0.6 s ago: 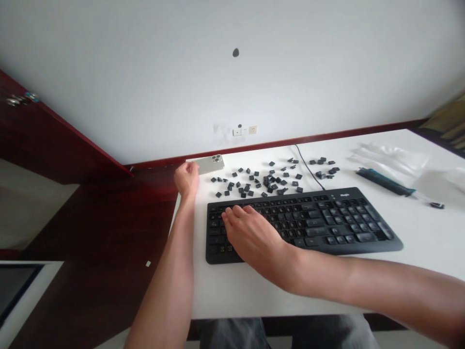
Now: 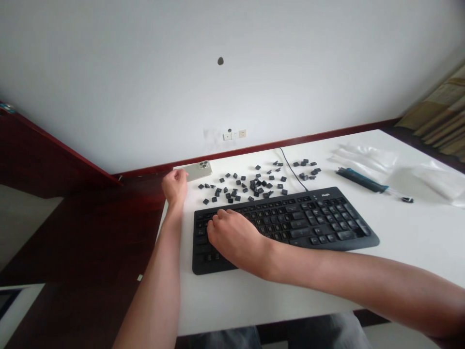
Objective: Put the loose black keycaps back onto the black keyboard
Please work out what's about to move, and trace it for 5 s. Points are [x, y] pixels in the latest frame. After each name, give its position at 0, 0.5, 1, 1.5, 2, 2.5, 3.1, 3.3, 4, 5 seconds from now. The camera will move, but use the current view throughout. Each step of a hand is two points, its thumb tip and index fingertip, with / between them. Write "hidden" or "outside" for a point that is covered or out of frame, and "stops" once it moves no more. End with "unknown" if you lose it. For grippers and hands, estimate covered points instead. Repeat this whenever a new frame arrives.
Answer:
black keycap: hidden hidden [259, 180] [258, 199] [255, 213] [256, 216] hidden hidden hidden hidden
right hand: [218, 232]/[218, 239] [265, 169]/[261, 172] [263, 182]/[262, 180] [264, 200]/[263, 201] [262, 216]/[262, 218] [265, 218]/[263, 221] [263, 217]/[256, 226] [264, 188]/[254, 189] [254, 173]/[248, 174] [248, 179]/[250, 179]

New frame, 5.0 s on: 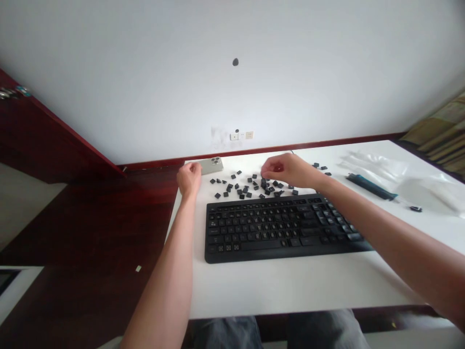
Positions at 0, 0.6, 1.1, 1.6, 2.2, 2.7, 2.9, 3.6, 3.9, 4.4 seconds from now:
black keycap: [263, 177] [289, 207] [286, 203] [289, 209] [297, 230] [297, 233] [295, 233] [291, 234] [290, 234] [284, 234]
right hand: [263, 176]/[264, 177] [294, 208]/[287, 206] [291, 207]/[286, 205] [295, 211]/[285, 209] [303, 231]/[295, 232] [301, 232]/[300, 237] [301, 233]/[298, 236] [296, 235]/[291, 236] [295, 236]/[290, 236] [289, 235]/[284, 236]

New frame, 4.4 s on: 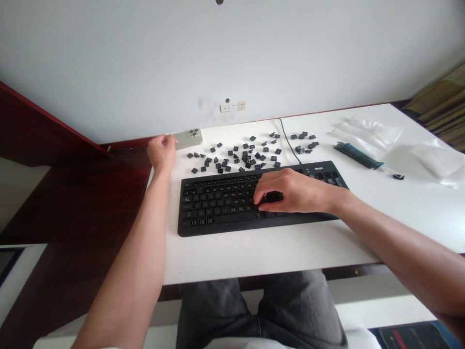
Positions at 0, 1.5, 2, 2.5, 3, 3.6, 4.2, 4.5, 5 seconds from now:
right hand: [261, 207]/[257, 208] [261, 209]/[255, 212] [260, 208]/[259, 215] [261, 210]/[265, 218] unknown

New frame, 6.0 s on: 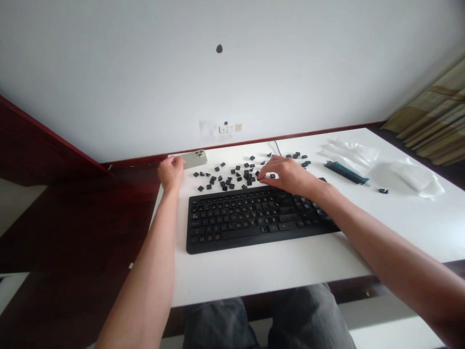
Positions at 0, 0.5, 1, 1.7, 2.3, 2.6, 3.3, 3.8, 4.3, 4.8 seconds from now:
black keycap: [259, 179] [262, 214] [262, 215] [260, 215] hidden hidden hidden hidden hidden hidden
black keycap: hidden hidden hidden hidden hidden hidden [264, 178] [267, 175] [277, 211] [276, 212]
right hand: [262, 180]/[259, 182] [264, 213]/[262, 217] [264, 213]/[266, 220] [268, 219]/[271, 227] [271, 219]/[271, 230] [277, 173]/[268, 176] [268, 175]/[263, 176] [270, 176]/[266, 174] [283, 210]/[278, 213] [280, 210]/[276, 216]

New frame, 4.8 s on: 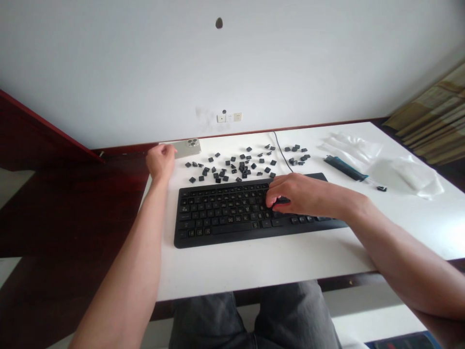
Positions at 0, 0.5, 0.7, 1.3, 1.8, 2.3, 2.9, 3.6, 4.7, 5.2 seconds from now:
black keycap: hidden hidden hidden hidden [257, 162] [264, 163] [264, 166] [263, 177] [243, 203] [243, 202]

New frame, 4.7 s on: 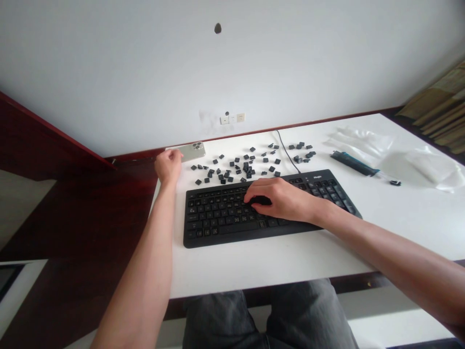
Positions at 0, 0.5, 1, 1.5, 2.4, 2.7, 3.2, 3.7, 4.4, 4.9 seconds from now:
black keycap: hidden hidden hidden hidden hidden hidden hidden [221, 180] [248, 212] [250, 211]
right hand: [256, 203]/[246, 205] [256, 202]/[249, 204] [257, 201]/[250, 206] [255, 201]/[248, 200] [257, 208]/[252, 214] [255, 202]/[249, 207] [230, 164]/[224, 170] [225, 178]/[221, 183] [251, 212]/[249, 213] [254, 211]/[247, 214]

